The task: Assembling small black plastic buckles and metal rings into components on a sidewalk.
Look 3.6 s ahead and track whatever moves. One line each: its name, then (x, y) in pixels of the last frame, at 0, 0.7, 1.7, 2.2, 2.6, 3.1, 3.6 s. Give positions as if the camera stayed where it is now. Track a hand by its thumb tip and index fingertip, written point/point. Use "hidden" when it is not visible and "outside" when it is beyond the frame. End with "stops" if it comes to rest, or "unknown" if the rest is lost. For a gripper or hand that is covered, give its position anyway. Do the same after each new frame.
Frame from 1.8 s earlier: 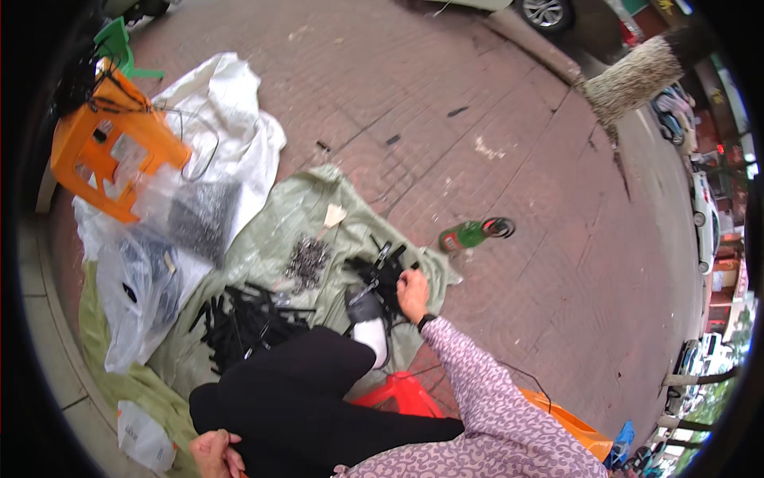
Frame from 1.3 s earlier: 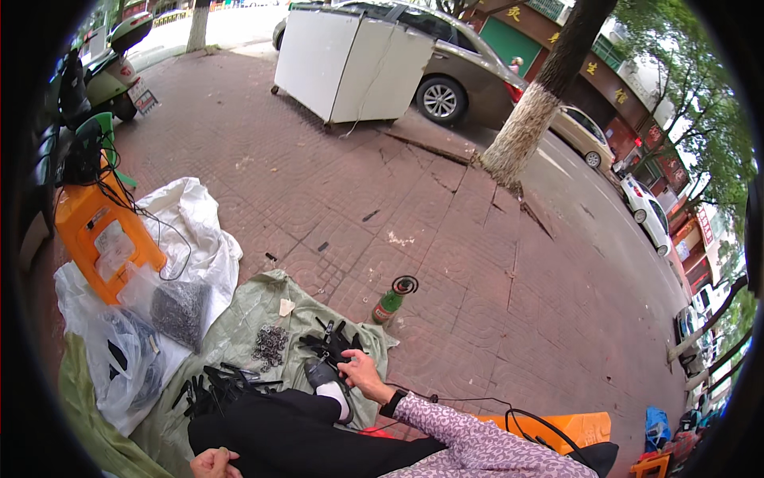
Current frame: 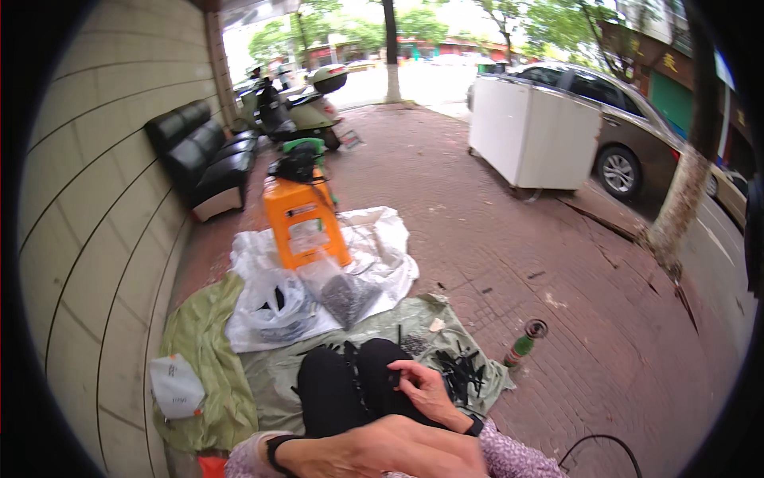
right hand: (400, 379)/(391, 365) (429, 385)/(429, 373) (478, 369)/(481, 358) stops

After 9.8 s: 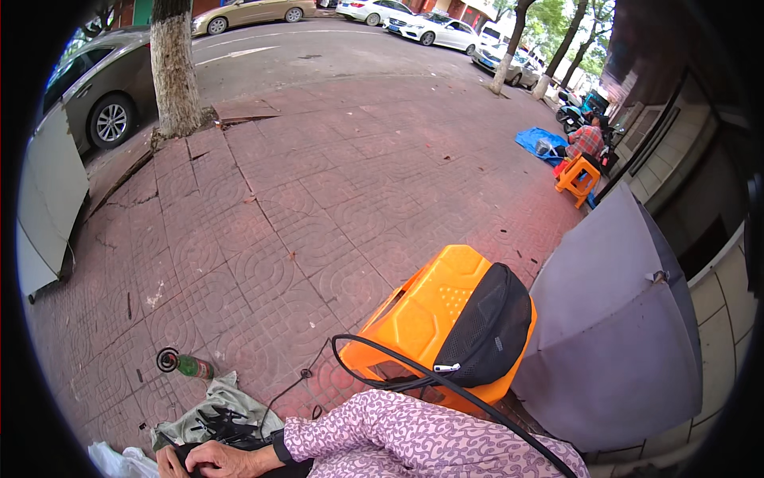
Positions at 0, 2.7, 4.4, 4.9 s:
right hand: (201, 472)/(193, 471) outside (237, 473)/(233, 470) (242, 475)/(239, 472)

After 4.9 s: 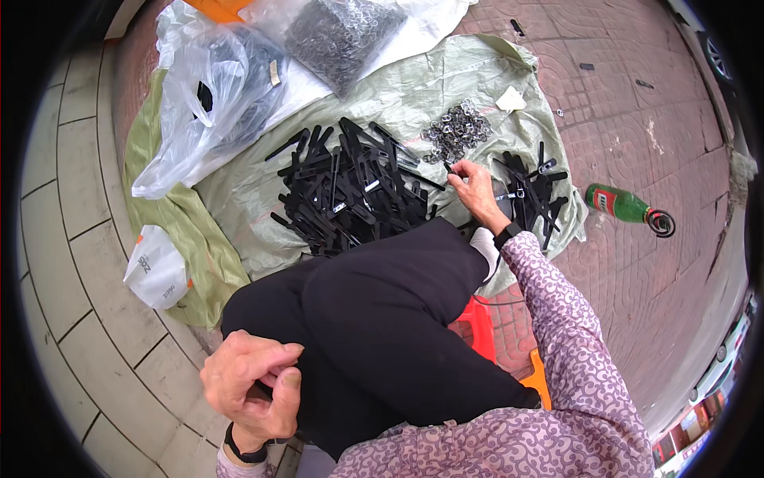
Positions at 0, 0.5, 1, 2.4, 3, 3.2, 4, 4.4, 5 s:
short black strap: hidden hidden (438, 159) (528, 346) (423, 458) (435, 438) (459, 454) (443, 432) (420, 447)
small metal buckle: hidden hidden hidden (503, 349) (387, 447) (382, 446) (412, 459) (405, 453) (408, 443)
left hand: (290, 364)/(291, 350) (295, 368)/(293, 349) (304, 367)/(292, 350) (331, 380)/(347, 379) (382, 443)/(378, 435) (380, 443)/(371, 448) (409, 463)/(399, 462) (391, 459)/(395, 443) (380, 443)/(395, 427)
right hand: (450, 177)/(454, 171) (394, 184)/(389, 173) (436, 165)/(439, 150) (515, 355)/(512, 349) (403, 462)/(401, 455) (410, 443)/(409, 436) (436, 456)/(427, 452) (459, 434)/(439, 424) (431, 451)/(422, 438)

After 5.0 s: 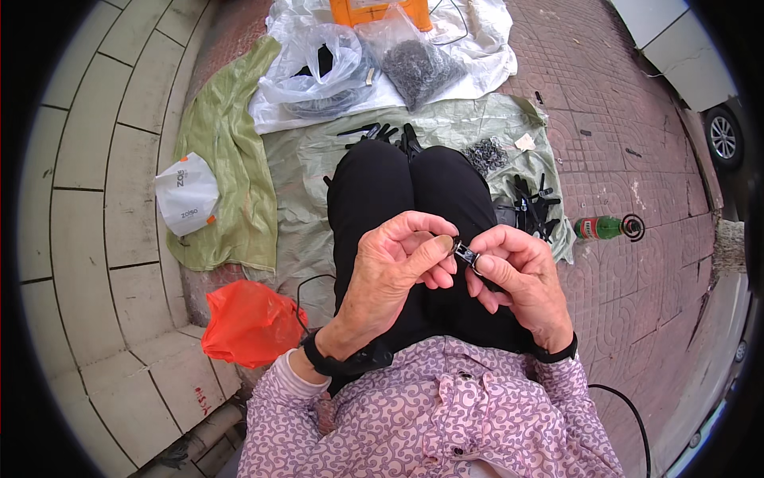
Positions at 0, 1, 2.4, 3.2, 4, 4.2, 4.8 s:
short black strap: (470, 258) (487, 268) (492, 274) (486, 272) (483, 271) (477, 273) (555, 223)
small metal buckle: (461, 250) (480, 262) (483, 272) (480, 270) (482, 269) (477, 272) hidden
left hand: (442, 236)/(453, 230) (461, 270)/(472, 245) (465, 260)/(463, 263) (460, 253)/(459, 263) (479, 285)/(482, 256) (474, 281)/(476, 262) (381, 215)/(396, 207)
right hand: (481, 257)/(471, 253) (496, 263)/(488, 257) (482, 290)/(487, 258) (488, 288)/(491, 264) (495, 281)/(493, 269) (490, 284)/(489, 274) (554, 226)/(559, 222)

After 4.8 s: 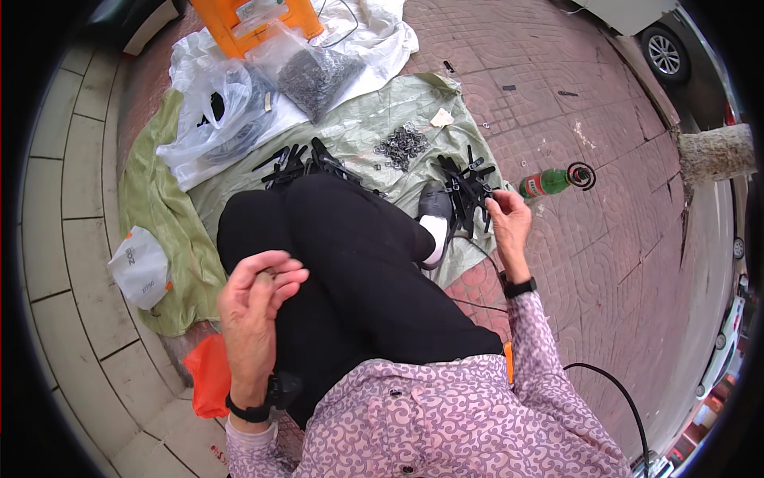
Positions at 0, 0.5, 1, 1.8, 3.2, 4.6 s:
short black strap: hidden hidden (373, 194) (425, 218) (395, 347) (455, 292)
left hand: (266, 268)/(281, 254) (231, 251)/(234, 243) (222, 254)/(233, 255) (252, 238)/(271, 234) (378, 303)/(386, 312) (385, 293)/(390, 281)
right hand: (487, 200)/(492, 194) (415, 202)/(413, 198) (386, 196)/(387, 194) (429, 197)/(428, 193) (407, 360)/(395, 318) (453, 283)/(441, 272)

